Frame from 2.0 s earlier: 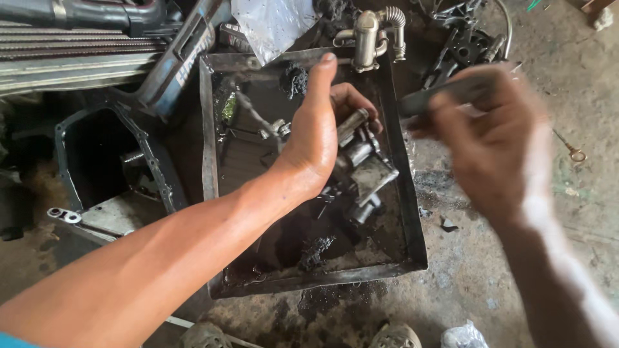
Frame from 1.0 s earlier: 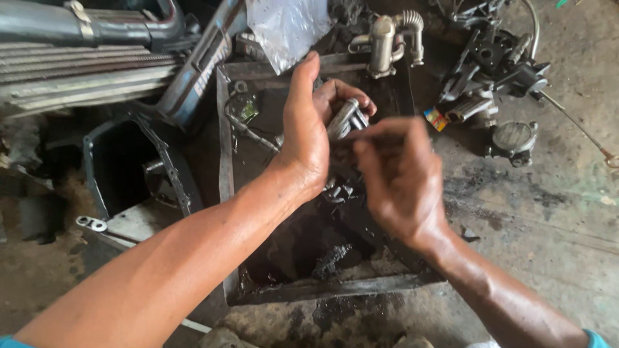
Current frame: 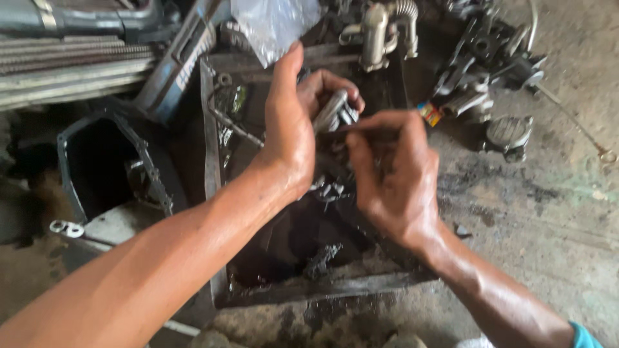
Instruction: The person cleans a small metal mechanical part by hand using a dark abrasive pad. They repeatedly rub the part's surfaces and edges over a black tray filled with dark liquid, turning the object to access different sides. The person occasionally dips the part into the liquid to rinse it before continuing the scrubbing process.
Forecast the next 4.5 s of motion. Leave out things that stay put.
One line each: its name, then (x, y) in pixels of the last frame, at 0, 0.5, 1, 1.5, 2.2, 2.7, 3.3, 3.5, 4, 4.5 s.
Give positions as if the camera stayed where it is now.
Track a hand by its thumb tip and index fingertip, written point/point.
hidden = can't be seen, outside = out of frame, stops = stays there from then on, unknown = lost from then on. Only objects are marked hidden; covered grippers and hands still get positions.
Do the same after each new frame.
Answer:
metal engine pump assembly with attached pipes: (329, 150) (329, 155) (337, 159) (340, 161) (342, 158) (327, 156) (323, 167) (319, 167) stops
flat metal scraper blade with a hole: (363, 136) (376, 102) (371, 102) (406, 81) (389, 117) (385, 132) (362, 137) (362, 139) (363, 143) (356, 145)
left hand: (290, 49)/(348, 96) (291, 56)/(350, 99) (304, 66)/(367, 101) (297, 63)/(367, 111) (312, 59)/(351, 99) (314, 79)/(331, 124) (310, 101)/(333, 133) (307, 103)/(331, 132) (309, 107)/(334, 135) (306, 108)/(327, 138)
right hand: (361, 131)/(374, 115) (371, 109)/(367, 91) (371, 111)/(371, 94) (399, 92)/(404, 77) (383, 108)/(380, 105) (389, 123)/(392, 122) (359, 131)/(359, 123) (356, 131)/(356, 124) (356, 134)/(356, 128) (356, 140)/(356, 128)

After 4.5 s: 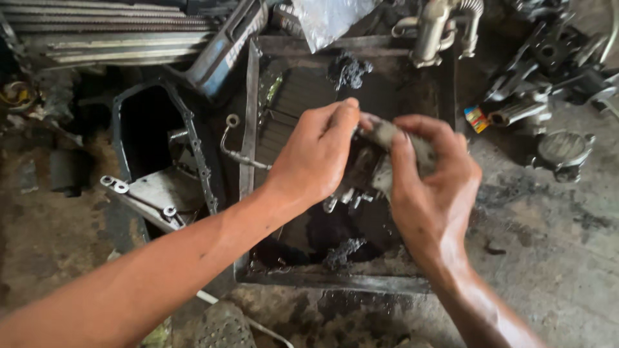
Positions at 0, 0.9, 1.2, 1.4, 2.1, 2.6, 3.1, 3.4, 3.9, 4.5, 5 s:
flat metal scraper blade with a hole: (401, 143) (397, 146) (397, 136) (402, 132) (448, 145) (425, 159) (438, 155) (419, 158) (420, 155) (420, 155) (412, 156)
left hand: (355, 99)/(372, 133) (356, 103)/(367, 138) (357, 100)/(358, 144) (338, 78)/(369, 128) (354, 93)/(369, 137) (350, 103)/(365, 143) (361, 102)/(376, 146) (366, 101)/(374, 144) (367, 105)/(376, 146) (366, 101)/(373, 144) (366, 96)/(371, 138)
right hand: (403, 138)/(404, 126) (398, 133)/(398, 122) (389, 130)/(390, 120) (401, 126)/(399, 115) (439, 138)/(445, 131) (417, 153)/(426, 146) (428, 149)/(434, 146) (412, 154)/(417, 149) (414, 146)/(421, 143) (413, 144)/(416, 139) (403, 149)/(410, 141)

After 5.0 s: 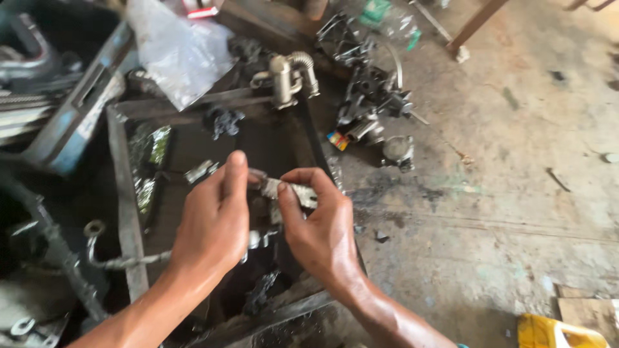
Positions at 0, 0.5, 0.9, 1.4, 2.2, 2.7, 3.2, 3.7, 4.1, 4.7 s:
metal engine pump assembly with attached pipes: (255, 211) (279, 206) (263, 212) (266, 212) (265, 216) (263, 221) (270, 217) (273, 215) (271, 210) (248, 202)
flat metal scraper blade with a hole: (290, 192) (343, 178) (312, 185) (305, 190) (294, 193) (296, 191) (309, 195) (305, 194) (295, 187) (307, 167)
left hand: (238, 155)/(255, 185) (259, 158)/(279, 184) (247, 159)/(264, 186) (249, 161)/(265, 191) (252, 164)/(265, 198) (266, 166)/(264, 205) (261, 164)/(268, 202) (262, 162)/(277, 194) (255, 156)/(265, 200) (249, 140)/(263, 162)
right hand: (282, 189)/(286, 181) (332, 178)/(334, 164) (304, 187)/(305, 173) (300, 189)/(300, 176) (288, 192)/(287, 180) (290, 192)/(290, 179) (307, 196)/(308, 186) (298, 193)/(299, 182) (291, 192)/(292, 177) (301, 178)/(298, 174)

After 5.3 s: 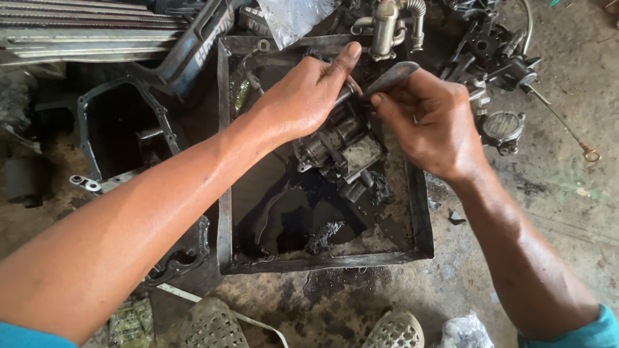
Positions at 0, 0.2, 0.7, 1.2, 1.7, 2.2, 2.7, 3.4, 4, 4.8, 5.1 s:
metal engine pump assembly with attached pipes: (337, 143) (335, 144) (337, 143) (335, 143) (331, 143) (334, 141) (352, 136) (352, 143) (356, 144) (352, 155) (348, 159)
flat metal scraper blade with a hole: (389, 80) (384, 80) (387, 80) (384, 91) (381, 115) (388, 105) (415, 107) (389, 87) (391, 117) (381, 126) (384, 134)
left hand: (354, 54)/(310, 105) (356, 52)/(317, 107) (354, 52)/(313, 111) (351, 51)/(314, 109) (347, 48)/(340, 104) (356, 49)/(318, 110) (346, 52)/(356, 103) (351, 54)/(350, 127) (317, 68)/(353, 116) (319, 100)/(350, 120) (315, 105)/(349, 131)
right hand: (380, 102)/(378, 90) (374, 98)/(372, 86) (380, 101)/(379, 96) (385, 101)/(383, 101) (385, 128)/(383, 128) (389, 119)/(389, 124) (399, 125)/(399, 113) (383, 117)/(378, 112) (386, 122)/(378, 122) (374, 131)/(372, 137) (381, 136)/(373, 137)

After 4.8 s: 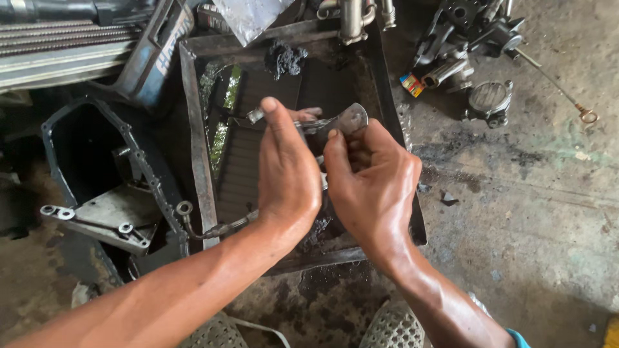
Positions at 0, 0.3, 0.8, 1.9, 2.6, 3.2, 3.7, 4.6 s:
flat metal scraper blade with a hole: (340, 127) (346, 133) (343, 161) (337, 143) (333, 134) (358, 154) (346, 142) (325, 123)
left hand: (267, 106)/(312, 120) (265, 112)/(313, 131) (275, 96)/(316, 119) (300, 92)/(339, 133) (303, 82)/(334, 120) (299, 82)/(334, 119) (280, 71)/(318, 109) (285, 70)/(318, 109)
right hand: (332, 133)/(333, 138) (342, 136)/(335, 137) (332, 158)/(340, 160) (341, 132)/(334, 154) (343, 130)/(338, 154) (341, 139)/(345, 136) (324, 130)/(332, 133) (322, 119)/(337, 127)

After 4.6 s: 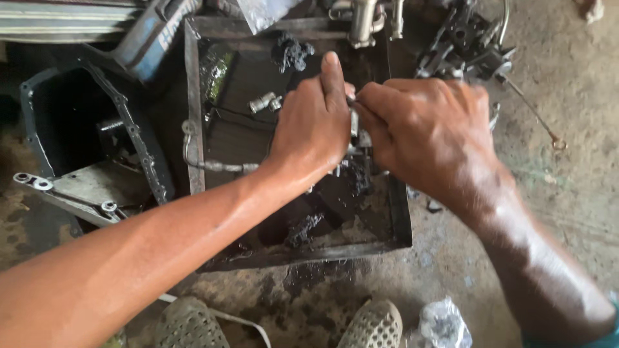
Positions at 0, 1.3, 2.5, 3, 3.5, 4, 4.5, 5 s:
metal engine pump assembly with attached pipes: (346, 140) (362, 133) (358, 132) (361, 129) (360, 131) (353, 131) (353, 126) (358, 127)
flat metal scraper blade with a hole: (366, 111) (418, 123) (404, 116) (415, 111) (398, 108) (418, 92) (415, 89) (400, 75)
left hand: (336, 55)/(351, 99) (365, 46)/(349, 116) (353, 51)/(348, 104) (346, 51)/(349, 109) (350, 54)/(348, 116) (352, 44)/(365, 96) (371, 27)/(368, 85) (384, 19)/(380, 62)
right hand: (364, 107)/(376, 117) (398, 123)/(405, 110) (385, 101)/(391, 102) (392, 99)/(395, 98) (380, 101)/(382, 103) (404, 93)/(406, 80) (403, 87)/(407, 80) (398, 84)/(403, 73)

